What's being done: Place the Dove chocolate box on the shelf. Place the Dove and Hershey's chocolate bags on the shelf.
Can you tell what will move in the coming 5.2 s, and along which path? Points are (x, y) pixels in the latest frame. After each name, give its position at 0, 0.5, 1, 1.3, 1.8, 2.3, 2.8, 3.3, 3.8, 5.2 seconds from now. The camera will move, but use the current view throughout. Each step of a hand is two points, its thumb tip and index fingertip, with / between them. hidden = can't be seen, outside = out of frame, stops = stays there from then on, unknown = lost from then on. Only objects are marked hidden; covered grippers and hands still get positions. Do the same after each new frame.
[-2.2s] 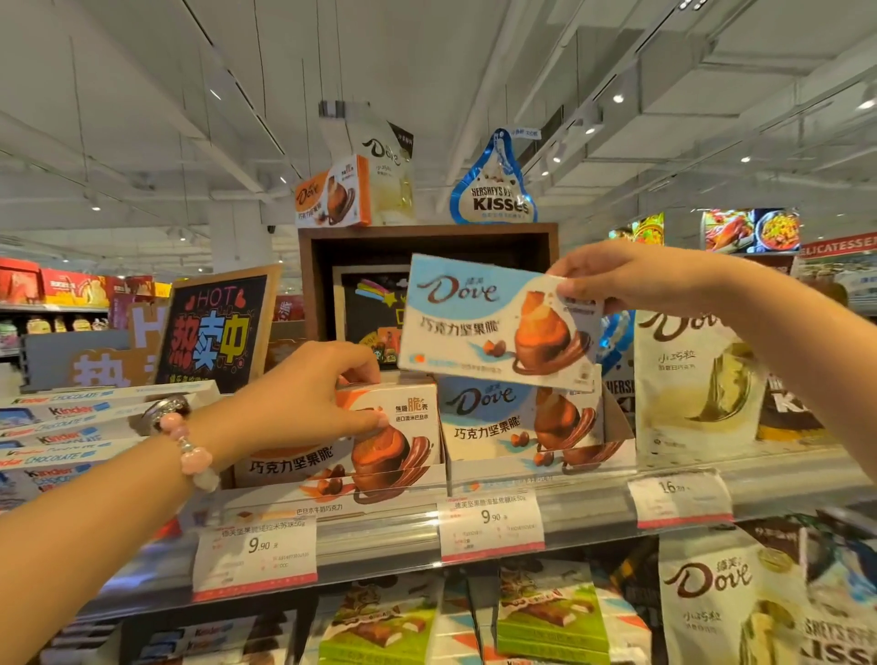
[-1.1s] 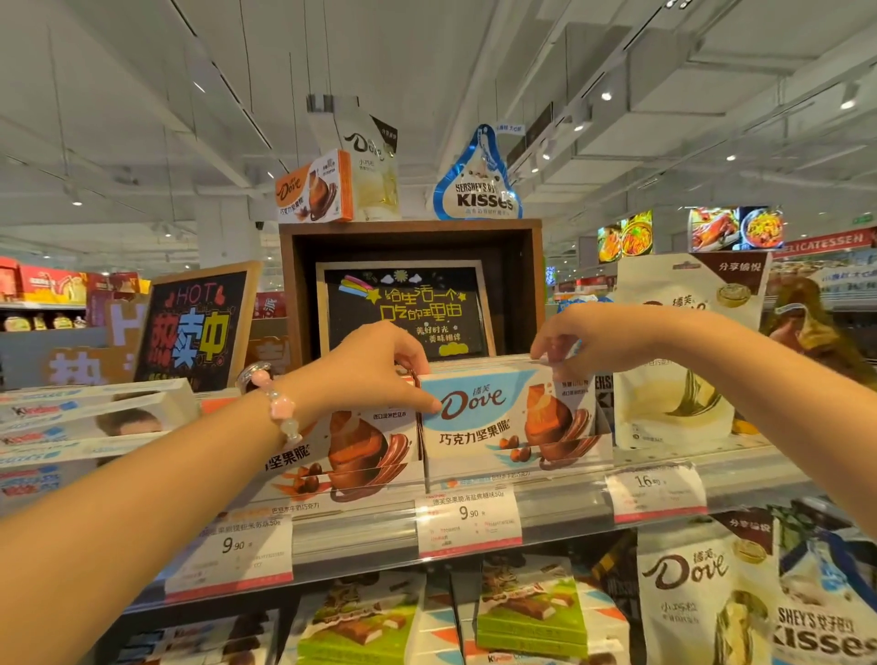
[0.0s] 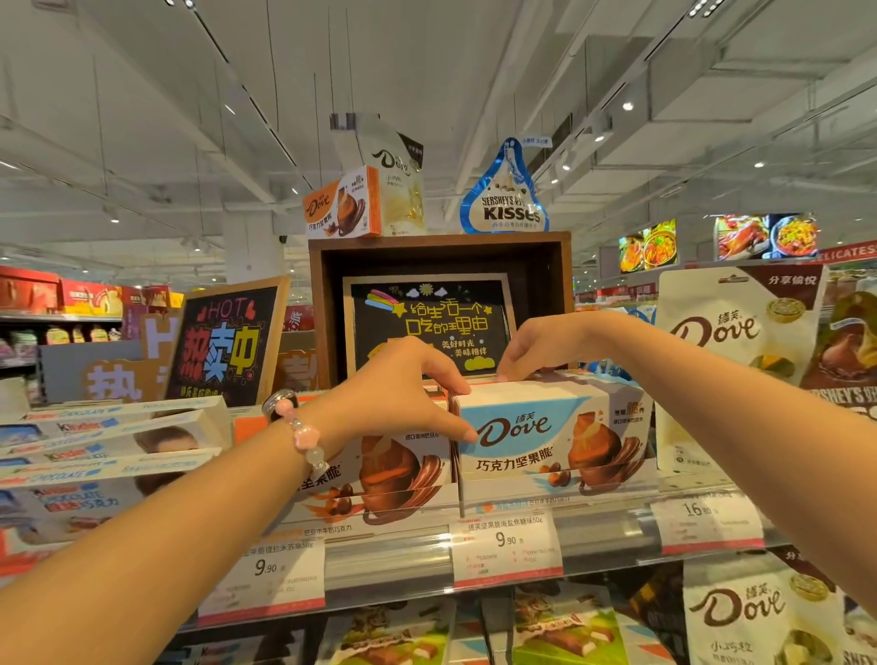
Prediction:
orange Dove chocolate box: hidden (522, 351) (420, 333) (364, 355) (350, 365) (344, 359) (350, 373) (361, 396) hidden hidden
white Dove chocolate bag: (733, 359) (733, 359) (733, 359) (733, 359) (733, 359) (733, 359) (733, 359) (733, 359) (733, 359) outside
brown Hershey's Kisses bag: (847, 363) (847, 363) (847, 363) (847, 363) (847, 363) (847, 363) (847, 363) (847, 363) (847, 363) outside
left hand: (480, 429)/(474, 392) (413, 450)/(411, 388) (354, 453)/(363, 404) (351, 445)/(348, 398) (303, 367)/(311, 338) (293, 347)/(301, 324) (301, 372)/(317, 348) (303, 397)/(321, 407) (554, 347)/(564, 340) (823, 285)/(842, 284)
right hand: (495, 382)/(493, 389) (505, 339)/(499, 337) (392, 302)/(379, 288) (328, 329)/(322, 318) (356, 325)/(354, 301) (416, 341)/(397, 292) (420, 371)/(407, 332) (423, 383)/(421, 388) (697, 338)/(692, 309) outside

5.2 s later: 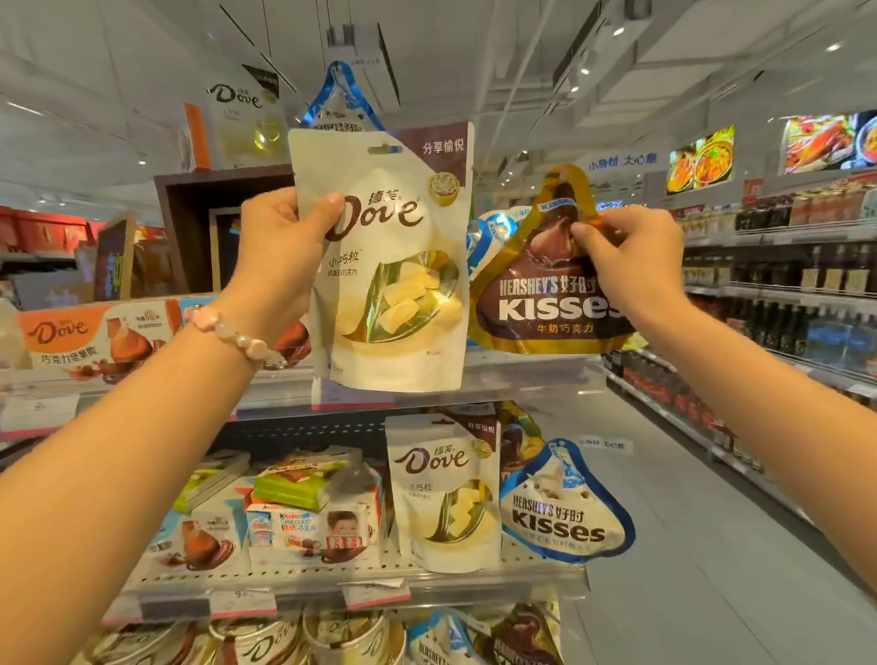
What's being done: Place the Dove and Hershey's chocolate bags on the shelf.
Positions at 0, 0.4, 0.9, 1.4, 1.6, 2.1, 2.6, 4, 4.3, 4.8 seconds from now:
white Dove chocolate bag: (388, 258) (420, 432) (456, 611) (393, 586) (378, 593) (346, 582) (355, 565) (331, 585) (336, 582) (340, 585)
brown Hershey's Kisses bag: (551, 278) (574, 419) (455, 470) (377, 467) (368, 475) (334, 464) (341, 450) (424, 482) (431, 497) (420, 497)
white Dove chocolate bag: (445, 491) (445, 491) (445, 491) (447, 458) (447, 461) (498, 501) (557, 601) (523, 618) (542, 645) (539, 650)
left hand: (343, 199)/(354, 198) (400, 358)/(407, 385) (433, 532)/(442, 547) (366, 520)/(374, 537) (353, 526)/(359, 544) (326, 516)/(332, 532) (334, 500)/(346, 512) (308, 529)/(319, 543) (317, 526)/(329, 538) (324, 525)/(331, 540)
right hand: (573, 223)/(571, 241) (529, 353)/(543, 368) (471, 489)/(457, 491) (480, 465)/(505, 441) (475, 455)/(472, 457) (507, 439)/(492, 440) (455, 522)/(463, 527) (493, 513)/(497, 541) (500, 541)/(508, 559) (495, 537)/(511, 539)

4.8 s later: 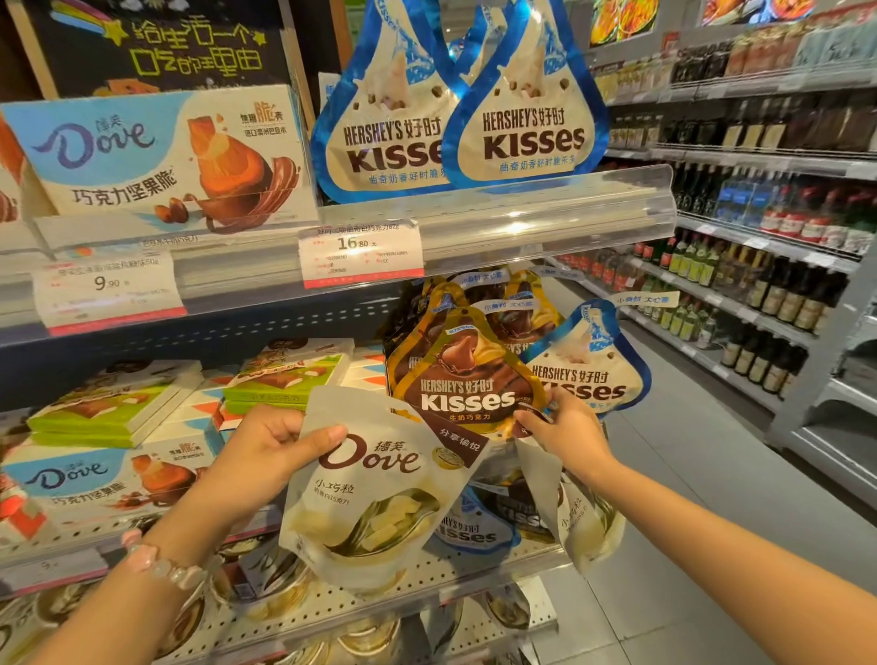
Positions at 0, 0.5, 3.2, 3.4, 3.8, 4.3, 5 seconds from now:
white Dove chocolate bag: (374, 490) (409, 469) (389, 411) (382, 437) (400, 502) (495, 528) (478, 571)
white Dove chocolate bag: (573, 500) (645, 457) (603, 169) (654, 249) (605, 409) (494, 396) (505, 476)
brown Hershey's Kisses bag: (521, 514) (521, 514) (521, 514) (521, 514) (521, 514) (521, 514) (540, 503)
left hand: (343, 431)/(355, 445) (379, 413)/(393, 422) (338, 350)/(357, 358) (331, 373)/(355, 374) (354, 447)/(378, 442) (448, 478)/(448, 473) (425, 532)/(446, 543)
right hand: (517, 408)/(534, 408) (629, 353)/(642, 340) (524, 76)/(534, 96) (579, 173)/(572, 173) (607, 312)/(613, 343) (520, 404)/(493, 393) (558, 497)/(569, 485)

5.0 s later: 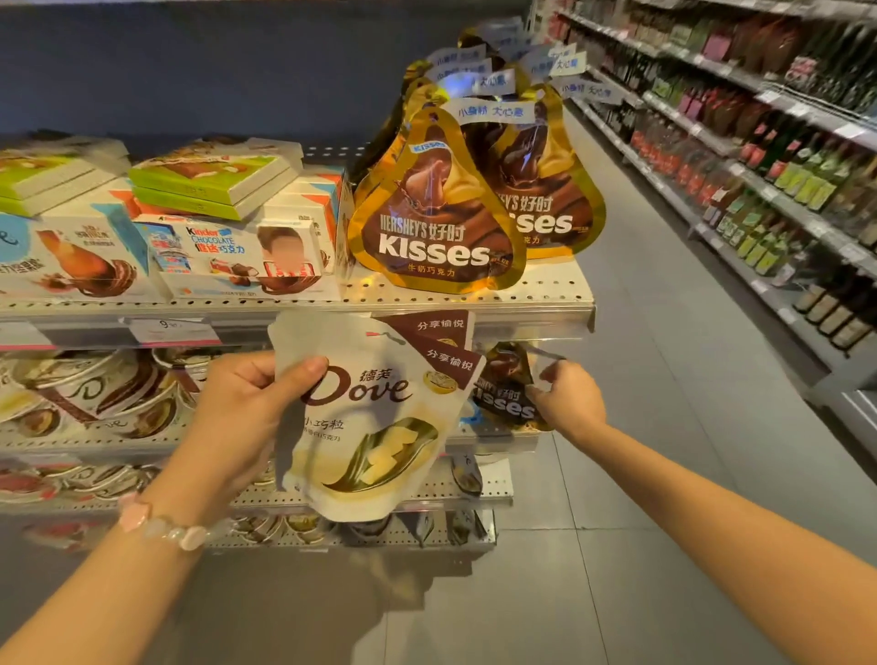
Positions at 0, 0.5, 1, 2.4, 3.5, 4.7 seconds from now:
white Dove chocolate bag: (373, 418) (406, 434) (429, 432) (431, 390) (394, 392) (374, 389)
white Dove chocolate bag: (432, 329) (451, 359) (470, 365) (544, 384) (519, 379) (520, 374)
brown Hershey's Kisses bag: (507, 388) (518, 388) (612, 467) (624, 464) (539, 438) (453, 464)
left hand: (322, 367)/(340, 382) (353, 396)/(369, 404) (381, 396)/(390, 408) (404, 374)/(405, 376) (370, 368)/(355, 378) (369, 378)/(353, 386)
right hand: (526, 385)/(544, 377) (539, 372)/(521, 363) (535, 381)/(552, 415) (587, 395)/(586, 406) (534, 373)/(536, 390) (433, 380)/(450, 381)

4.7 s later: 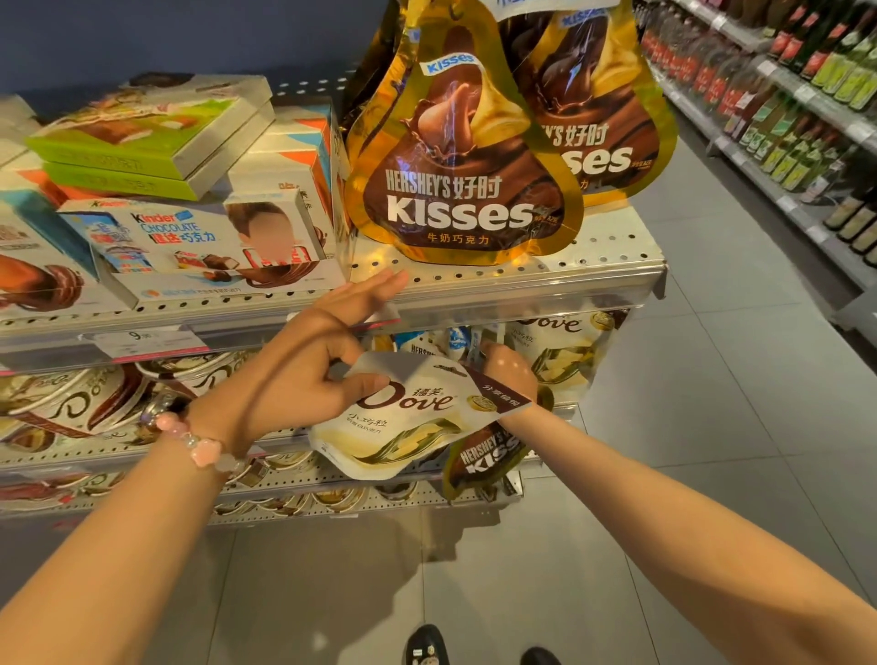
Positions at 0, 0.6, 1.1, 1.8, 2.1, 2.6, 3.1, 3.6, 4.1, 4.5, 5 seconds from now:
white Dove chocolate bag: (408, 411) (432, 400) (443, 421) (442, 358) (434, 358) (430, 367) stops
brown Hershey's Kisses bag: (491, 450) (549, 482) (663, 519) (704, 546) (704, 541) (685, 520) (695, 407) (740, 143) (634, 176) (617, 184) (616, 183)
blue Hershey's Kisses bag: (438, 343) (501, 404) (576, 412) (597, 433) (586, 427) (555, 395) (478, 325) (357, 304) (360, 301) stops
left hand: (394, 382)/(374, 391) (404, 377)/(399, 388) (416, 387)/(406, 418) (409, 346)/(414, 351) (401, 374)/(400, 361) (552, 418)/(545, 363) (446, 294)/(446, 302) (334, 281)/(345, 281) (348, 277)/(346, 277) (351, 274)/(353, 265) (350, 271)/(354, 259)
right hand: (459, 358)/(476, 356) (520, 381)/(516, 395) (610, 408)/(605, 420) (637, 424)/(645, 453) (630, 417)/(628, 439) (597, 381)/(599, 406) (661, 206)/(628, 197) (771, 52)/(783, 41) (667, 80)/(665, 83) (628, 151)/(652, 93) (612, 199)/(669, 92)

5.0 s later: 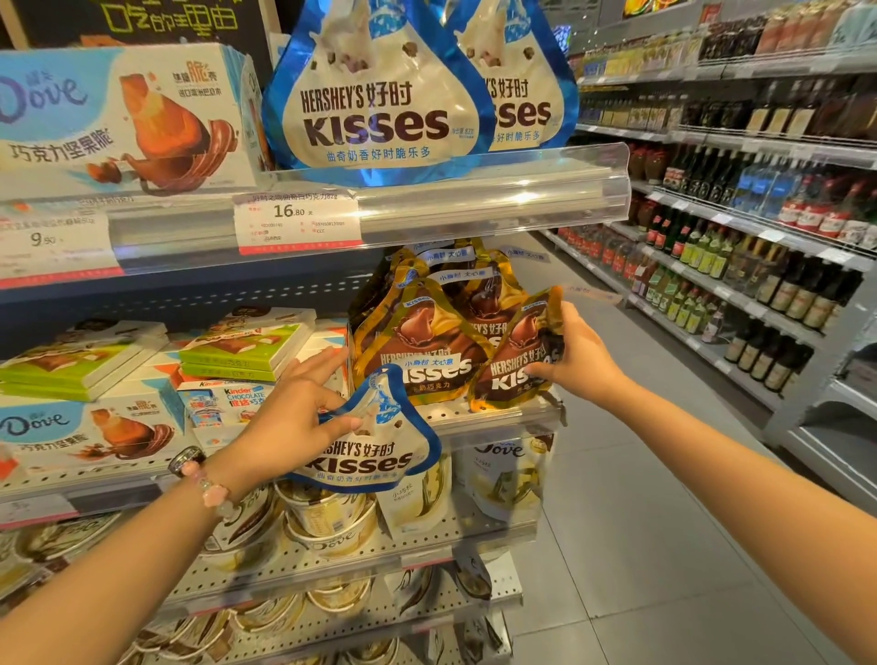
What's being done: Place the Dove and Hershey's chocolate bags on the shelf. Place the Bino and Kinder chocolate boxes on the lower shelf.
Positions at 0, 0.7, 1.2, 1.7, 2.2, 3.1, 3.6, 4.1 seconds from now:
blue Hershey's Kisses bag: (367, 436) (406, 369) (524, 81) (532, 36) (516, 81) stops
left hand: (362, 418)/(364, 411) (395, 346)/(395, 358) (383, 172)/(381, 139) (417, 186)/(408, 176) (419, 185)/(412, 172) (307, 243)/(298, 212) (103, 356)/(68, 337) (123, 357)/(119, 344)
right hand: (519, 366)/(540, 310) (436, 348)/(430, 340) (571, 46)/(557, 47) outside (549, 38)/(541, 63) (507, 166)/(509, 131) (270, 321)/(294, 321) (213, 337)/(304, 334)

